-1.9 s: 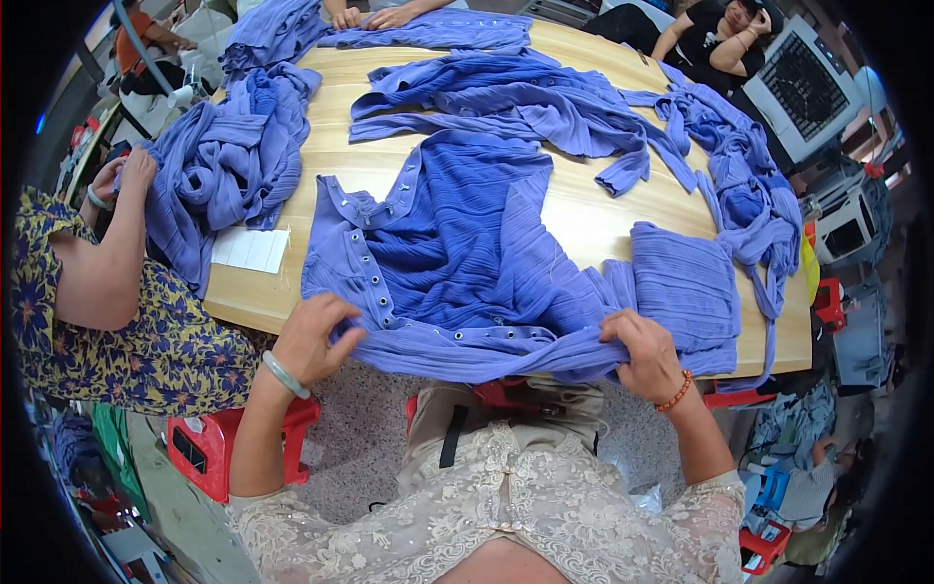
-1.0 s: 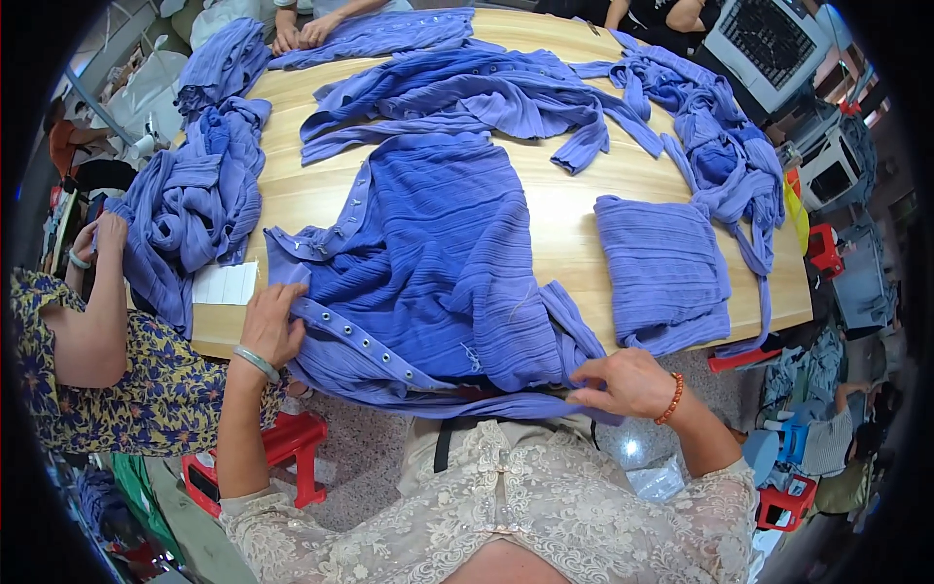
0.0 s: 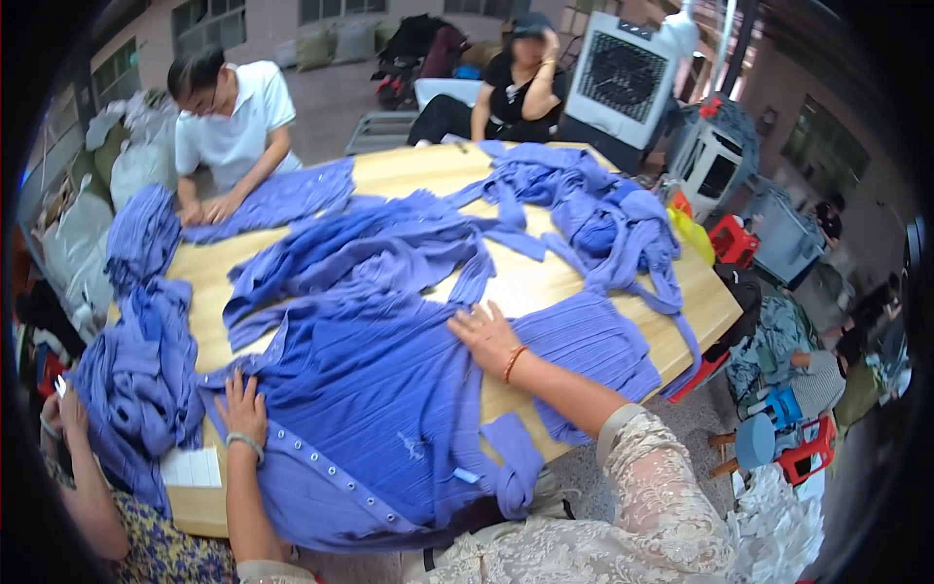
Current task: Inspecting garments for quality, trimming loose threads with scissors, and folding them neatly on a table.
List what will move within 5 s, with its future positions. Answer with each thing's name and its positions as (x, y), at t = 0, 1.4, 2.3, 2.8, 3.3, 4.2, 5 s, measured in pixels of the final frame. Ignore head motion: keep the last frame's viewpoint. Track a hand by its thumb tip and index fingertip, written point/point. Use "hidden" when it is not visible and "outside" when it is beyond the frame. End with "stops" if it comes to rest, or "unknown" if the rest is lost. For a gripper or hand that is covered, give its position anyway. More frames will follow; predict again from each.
purple ribbed cardigan with hooks and eyelets: (372, 423) (372, 405) (375, 403) (373, 406) (387, 417) (357, 436) (368, 449)
left hand: (258, 398)/(251, 380) (269, 372)/(277, 337) (343, 396)/(316, 362) (352, 394)/(323, 359) (364, 395)/(357, 375) (401, 458)/(394, 429) (386, 444)/(383, 413)
right hand: (469, 337)/(451, 321) (500, 299)/(490, 290) (413, 371)/(411, 338) (419, 367)/(420, 338) (431, 364)/(430, 340) (381, 487)/(354, 472) (375, 427)/(364, 432)

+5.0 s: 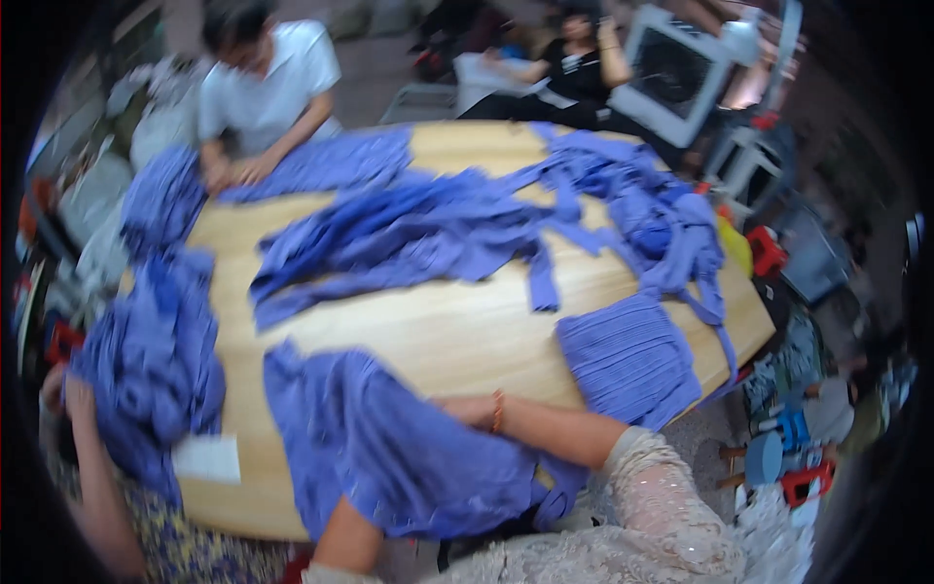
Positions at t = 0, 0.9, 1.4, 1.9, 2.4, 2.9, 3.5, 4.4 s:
purple ribbed cardigan with hooks and eyelets: (401, 453) (405, 442) (416, 434) (396, 434) (397, 441) (407, 430) (408, 424) (420, 433)
left hand: (419, 446)/(417, 413) (298, 356)/(310, 328) (412, 428)/(399, 402) (410, 411)/(402, 388) (393, 406)/(388, 384) (379, 408)/(373, 387) (282, 402)/(276, 367) (262, 415)/(262, 393)
right hand: (413, 432)/(399, 436) (376, 358)/(368, 356) (562, 318)/(545, 302) (544, 202)/(544, 152) (482, 457)/(482, 440) (530, 291)/(528, 289) (483, 383)/(479, 356) (539, 419)/(548, 412)

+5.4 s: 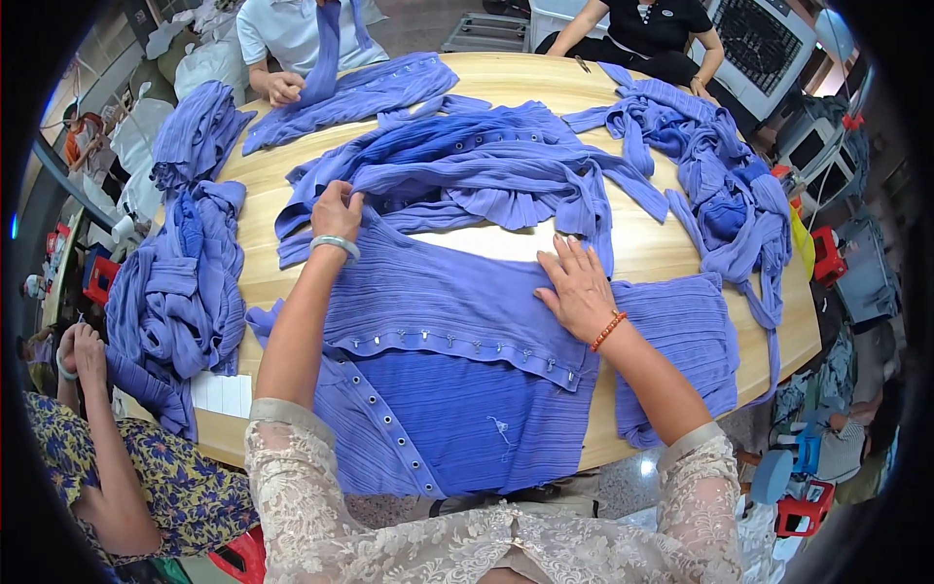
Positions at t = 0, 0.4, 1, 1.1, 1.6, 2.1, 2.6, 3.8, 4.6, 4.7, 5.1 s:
purple ribbed cardigan with hooks and eyelets: (445, 362) (436, 360) (422, 380) (422, 381) (436, 383) (421, 380) (423, 382) (451, 388) (450, 387) (445, 383) (443, 379)
left hand: (360, 194)/(349, 191) (343, 310)/(338, 282) (353, 427)/(354, 402) (387, 453)/(404, 429) (381, 442)/(402, 430) (379, 448)/(386, 435) (282, 394)/(290, 391) (239, 358)/(246, 348) (259, 373)/(254, 338) (316, 396)/(313, 365) (512, 475)/(520, 429)
right hand: (539, 290)/(543, 253) (527, 288)/(524, 256) (529, 413)/(526, 411) (502, 476)/(500, 470) (411, 466)/(411, 428) (401, 465)/(410, 445) (397, 469)/(397, 465) (590, 433)/(587, 427) (577, 376)/(582, 383) (568, 375)/(578, 382) (591, 358)/(594, 358)

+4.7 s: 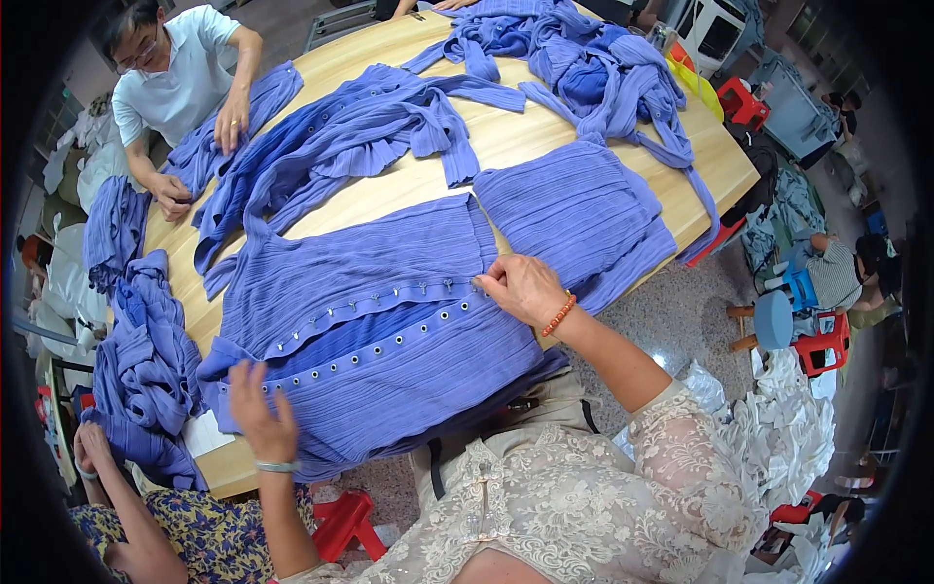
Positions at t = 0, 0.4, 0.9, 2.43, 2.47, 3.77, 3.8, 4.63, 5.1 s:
purple ribbed cardigan with hooks and eyelets: (376, 336) (368, 331) (357, 336) (383, 323) (380, 319) (397, 314) (396, 315) (366, 331) (368, 329)
left hand: (274, 395)/(258, 365) (470, 397)/(454, 348) (458, 386)/(437, 338) (390, 337)/(384, 307) (407, 326)/(404, 298) (482, 265)/(483, 254) (484, 270)/(485, 257) (322, 338)/(283, 310) (332, 350)/(326, 328)
right hand: (481, 281)/(497, 285) (495, 256)/(500, 256) (497, 300)/(502, 290) (481, 213)/(477, 209) (475, 212)/(472, 209) (446, 152)/(446, 149) (449, 154)/(449, 151) (426, 269)/(404, 223) (436, 277)/(430, 268)

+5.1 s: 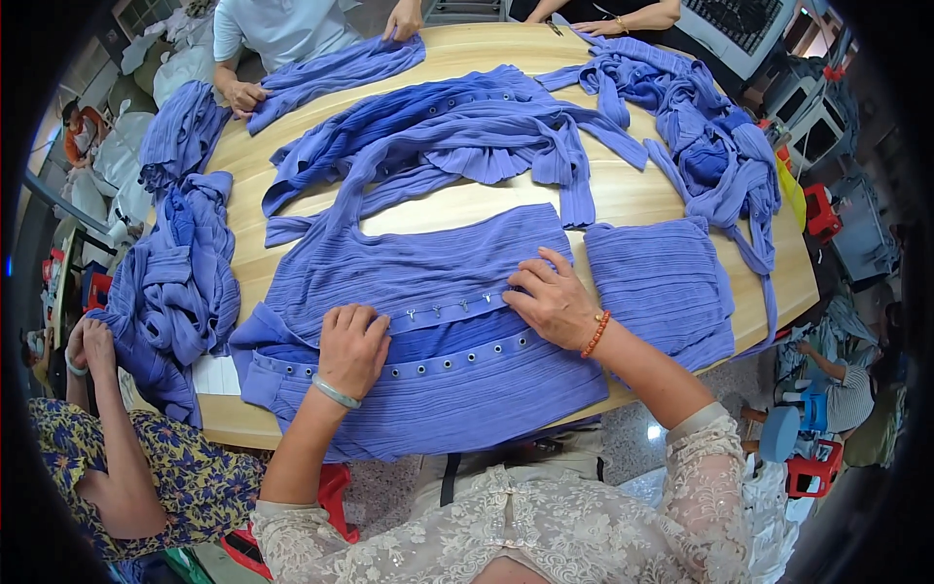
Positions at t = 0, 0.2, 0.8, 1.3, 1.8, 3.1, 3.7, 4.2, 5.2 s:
purple ribbed cardigan with hooks and eyelets: (430, 336) (430, 337) (420, 342) (429, 331) (418, 340) (437, 330) (437, 330) (415, 341) (399, 340)
left hand: (386, 344)/(388, 320) (371, 336)/(376, 322) (470, 322)/(467, 302) (507, 315)/(501, 258) (445, 313)/(440, 267) (270, 366)/(264, 345) (252, 366)/(249, 363) (277, 371)/(265, 345) (280, 365)/(273, 358)
right hand: (516, 307)/(514, 297) (522, 303)/(520, 298) (491, 270)/(493, 264) (513, 227)/(510, 201) (527, 255)/(519, 227) (579, 311)/(583, 305) (586, 311)/(593, 309) (565, 309)/(574, 306) (476, 357)/(467, 333)

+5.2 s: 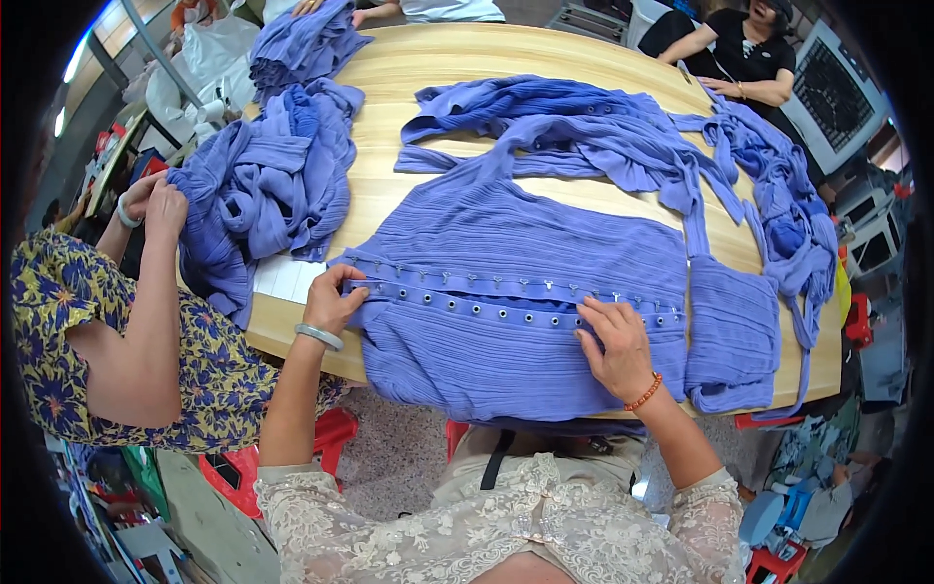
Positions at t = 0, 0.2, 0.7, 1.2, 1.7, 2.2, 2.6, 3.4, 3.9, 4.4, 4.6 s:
purple ribbed cardigan with hooks and eyelets: (511, 299) (503, 299) (509, 298) (508, 301) (511, 299) (509, 298) (527, 300) (515, 301) (528, 284) (529, 302) (519, 294)
left hand: (365, 290)/(359, 281) (367, 292)/(355, 278) (355, 301)/(351, 280) (351, 269)/(352, 266) (372, 262)/(365, 269) (361, 276)/(358, 287) (356, 279)/(349, 289) (369, 283)/(366, 270) (363, 283)/(365, 278) (374, 283)/(377, 283) (371, 275)/(373, 274)
right hand: (582, 335)/(582, 310) (490, 318)/(485, 297) (365, 304)/(365, 295) (371, 305)/(376, 295) (374, 300)/(378, 291) (370, 276)/(376, 273) (370, 282)/(378, 289) (369, 297)/(377, 294) (379, 283)/(384, 277) (393, 289)/(403, 287) (408, 297)/(412, 292)

